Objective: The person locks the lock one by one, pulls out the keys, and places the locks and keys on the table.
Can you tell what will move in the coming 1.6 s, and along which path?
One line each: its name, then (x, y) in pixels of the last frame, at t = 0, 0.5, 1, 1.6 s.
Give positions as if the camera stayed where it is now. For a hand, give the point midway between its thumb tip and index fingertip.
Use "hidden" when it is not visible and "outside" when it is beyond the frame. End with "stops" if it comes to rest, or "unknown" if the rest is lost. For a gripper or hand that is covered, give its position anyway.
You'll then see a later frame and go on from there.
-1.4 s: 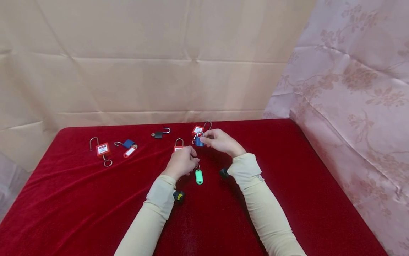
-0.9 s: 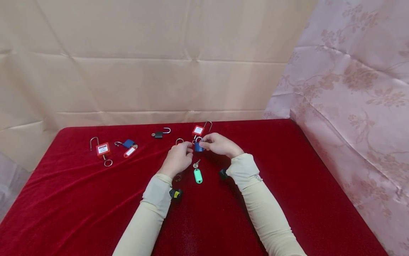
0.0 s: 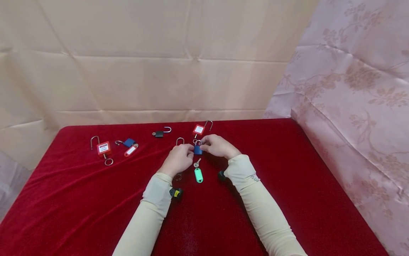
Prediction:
left hand: (195, 151) (195, 152) (197, 140) (202, 132)
right hand: (201, 147) (201, 146) (211, 135) (217, 129)

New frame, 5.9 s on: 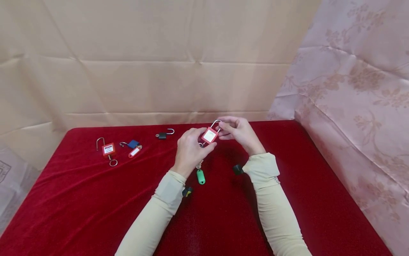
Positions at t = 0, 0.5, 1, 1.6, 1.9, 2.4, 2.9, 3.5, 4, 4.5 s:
red padlock with white label: (210, 136) (209, 133) (215, 129) (212, 131) (212, 128) (212, 129) (213, 128) (213, 127) (213, 126) (225, 117)
silver key on ring: (203, 144) (202, 142) (208, 139) (208, 140) (206, 138) (206, 138) (208, 138) (210, 138) (210, 138) (214, 139)
right hand: (218, 122) (214, 124) (220, 118) (216, 121) (214, 123) (213, 125) (213, 123) (214, 122) (213, 121) (226, 112)

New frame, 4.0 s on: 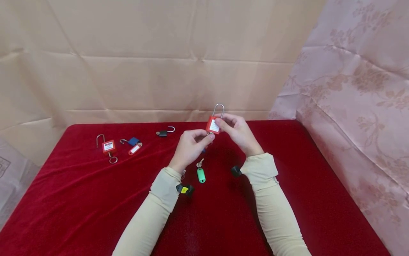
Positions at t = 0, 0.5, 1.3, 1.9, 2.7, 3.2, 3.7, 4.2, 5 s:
red padlock with white label: (214, 125) (226, 116) (230, 125) (232, 131) (229, 135) (227, 139) (221, 144) stops
silver key on ring: (211, 137) (215, 138) (222, 148) (228, 158) (227, 165) stops
left hand: (214, 137) (218, 141) (223, 148) (231, 158) (228, 167) (222, 150) (219, 145) (219, 147) (211, 141)
right hand: (215, 120) (228, 111) (230, 120) (233, 127) (230, 130) (226, 135) (223, 140) (224, 139) (224, 135)

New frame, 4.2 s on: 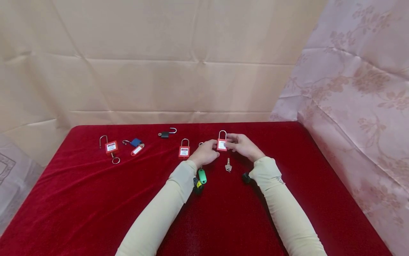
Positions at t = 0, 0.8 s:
left hand: (220, 148) (212, 142)

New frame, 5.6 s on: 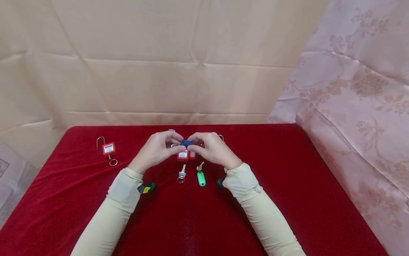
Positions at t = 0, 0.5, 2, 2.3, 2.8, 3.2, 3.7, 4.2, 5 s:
blue padlock: (187, 144) (187, 133) (183, 141) (185, 146) (185, 147) (185, 147) (187, 145) (188, 144) (189, 142)
key with red tag: (192, 154) (191, 146) (182, 152) (182, 163) (180, 164) (180, 163) (187, 162) (184, 158) (186, 158)
right hand: (188, 146) (190, 136) (192, 132) (191, 133) (190, 138) (190, 139) (190, 137) (190, 134) (191, 134)

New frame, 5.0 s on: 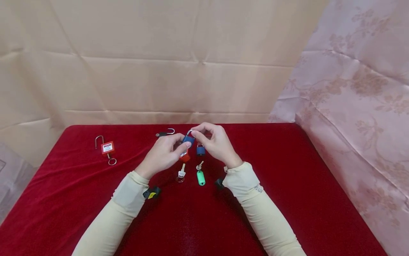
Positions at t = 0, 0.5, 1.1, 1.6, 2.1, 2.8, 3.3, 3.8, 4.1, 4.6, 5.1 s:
blue padlock: (189, 141) (189, 141) (189, 143) (187, 135) (188, 134) (192, 131) (191, 131) (191, 131) (191, 132) (190, 132) (198, 124)
key with red tag: (185, 157) (185, 158) (184, 160) (185, 152) (187, 150) (186, 145) (185, 149) (188, 150) (187, 150) (187, 151) (186, 155)
left hand: (188, 147) (190, 147) (190, 148) (189, 140) (189, 136) (191, 141) (192, 140) (192, 141) (192, 141) (191, 142) (192, 145)
right hand: (191, 133) (190, 136) (192, 136) (193, 136) (193, 135) (195, 131) (194, 132) (194, 132) (194, 132) (192, 133) (201, 125)

